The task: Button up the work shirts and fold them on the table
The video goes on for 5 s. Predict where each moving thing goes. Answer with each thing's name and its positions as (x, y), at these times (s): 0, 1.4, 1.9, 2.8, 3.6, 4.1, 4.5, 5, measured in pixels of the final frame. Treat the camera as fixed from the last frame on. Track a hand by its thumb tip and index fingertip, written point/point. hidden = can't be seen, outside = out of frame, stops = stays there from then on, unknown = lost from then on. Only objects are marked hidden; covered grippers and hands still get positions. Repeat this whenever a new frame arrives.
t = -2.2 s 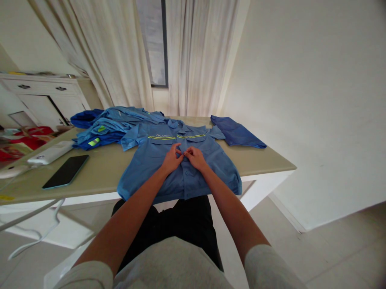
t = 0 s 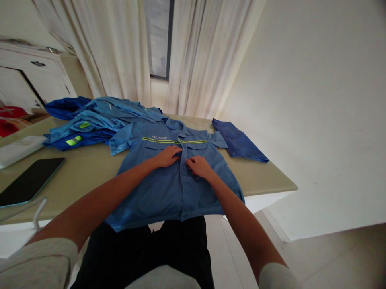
left hand: (178, 159)/(183, 153) (180, 155)/(180, 154) (180, 156)/(180, 156) (180, 153)/(181, 154) (179, 154)/(180, 152) (181, 151)/(181, 148) stops
right hand: (186, 160)/(188, 168) (183, 150)/(185, 151) (184, 152)/(183, 153) (184, 153)/(184, 155) (181, 152)/(182, 153) (181, 153)/(183, 153) (181, 154)/(183, 154) (183, 151)/(183, 152)

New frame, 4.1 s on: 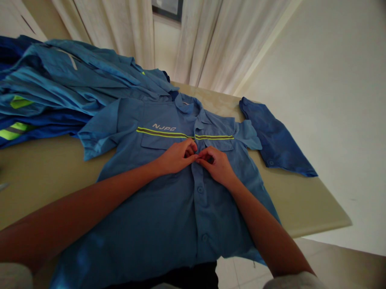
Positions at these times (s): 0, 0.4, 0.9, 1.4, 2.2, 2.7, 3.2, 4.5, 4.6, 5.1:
left hand: (197, 157)/(197, 152) (194, 160)/(195, 152) (195, 156)/(193, 150) (195, 159)/(197, 152) (188, 145)/(188, 135) (185, 163)/(191, 149) (193, 137)/(192, 139) (191, 136)/(194, 136) stops
right hand: (196, 159)/(199, 159) (197, 161)/(199, 160) (199, 157)/(199, 158) (198, 157)/(199, 158) (202, 150)/(199, 146) (189, 137)/(196, 139) (198, 131)/(197, 133) (196, 138)/(192, 131) stops

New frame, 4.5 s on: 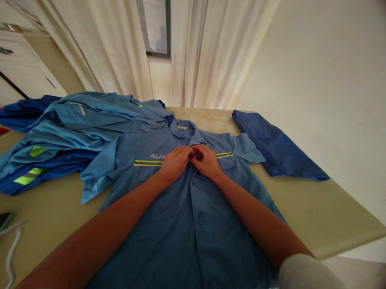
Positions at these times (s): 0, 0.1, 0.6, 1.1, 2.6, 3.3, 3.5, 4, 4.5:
left hand: (189, 155)/(191, 155) (188, 156)/(192, 155) (187, 156)/(191, 155) (186, 157)/(188, 155) (189, 158)/(186, 156) (184, 156)/(187, 150) (183, 167)/(188, 161) (183, 148)/(185, 147) (182, 146)/(182, 147)
right hand: (193, 157)/(189, 150) (193, 157)/(189, 152) (193, 156)/(189, 153) (192, 156)/(192, 155) (191, 155)/(190, 156) (199, 145)/(198, 143) (197, 147)/(199, 149) (199, 144)/(197, 144) (201, 143)/(199, 141)

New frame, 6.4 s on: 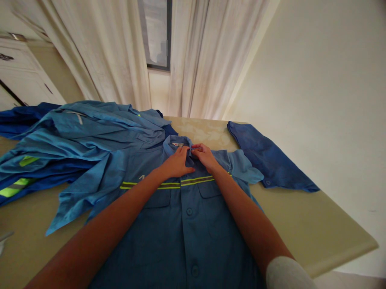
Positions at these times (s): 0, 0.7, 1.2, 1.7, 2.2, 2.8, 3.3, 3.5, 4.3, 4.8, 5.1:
light blue short-sleeved work shirt: (180, 220) (180, 219) (180, 219) (180, 219) (181, 220) (176, 225) (178, 231) (179, 230) (178, 229) (173, 223) (169, 219)
left hand: (192, 167)/(191, 149) (174, 146)/(175, 144) (172, 144)/(167, 138) (174, 150)/(177, 146) (172, 170)/(170, 166) (100, 177)/(91, 159) (108, 147)/(116, 164) (128, 189)/(123, 180) (117, 199)/(113, 196) (138, 148)/(134, 149) (142, 148)/(136, 138)
right hand: (192, 151)/(192, 148) (190, 154)/(190, 155) (182, 158)/(178, 150) (192, 149)/(190, 138) (191, 169)/(194, 164) (168, 168)/(169, 149) (162, 178)/(161, 161) (164, 176)/(161, 162) (157, 181)/(164, 180) (207, 134)/(210, 136) (242, 155)/(247, 157)

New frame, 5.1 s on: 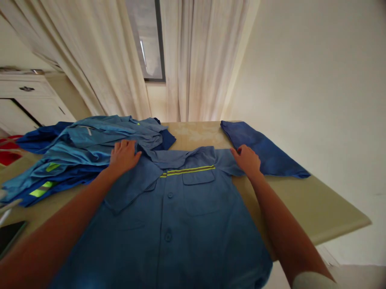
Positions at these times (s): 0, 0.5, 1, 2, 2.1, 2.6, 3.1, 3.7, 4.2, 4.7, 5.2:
light blue short-sleeved work shirt: (169, 210) (172, 211) (171, 208) (170, 213) (170, 213) (168, 212) (169, 205) (176, 198) (175, 226) outside (175, 194)
left hand: (142, 151)/(136, 142) (205, 160)/(205, 153) (200, 147)/(204, 150) (201, 157)/(200, 151) (201, 158)/(202, 157) (146, 145)/(139, 140) (136, 142)/(135, 142) (123, 235)/(131, 212) outside outside (97, 185)/(90, 169)
right hand: (231, 149)/(238, 151) (234, 157)/(236, 161) (210, 174)/(203, 166) (211, 171)/(214, 160) (212, 170)/(215, 161) (213, 169)/(218, 170) (211, 144)/(213, 147) (223, 192)/(225, 176) (267, 238)/(267, 213) outside (250, 173)/(254, 166)

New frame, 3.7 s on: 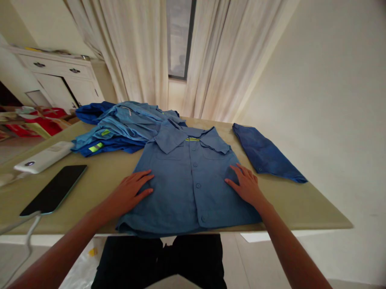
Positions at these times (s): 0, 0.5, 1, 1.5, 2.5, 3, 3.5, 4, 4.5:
light blue short-sleeved work shirt: (189, 175) (191, 188) (194, 245) (191, 170) (181, 215) (181, 205) (187, 193) (187, 192) (183, 196)
left hand: (150, 190)/(154, 177) (115, 245)/(127, 233) (85, 277)/(104, 252) (140, 150)/(134, 139) (100, 226)/(103, 208) (141, 181)/(138, 175) (147, 157)/(145, 146) (164, 167)/(163, 157) (189, 177)/(187, 165)
right hand: (228, 179)/(230, 167) (258, 213)/(262, 199) (316, 259)/(303, 250) (253, 166)/(257, 163) (272, 238)/(264, 219) (240, 189)/(241, 185) (241, 169)/(242, 163) (219, 174)/(227, 163) (200, 175)/(208, 162)

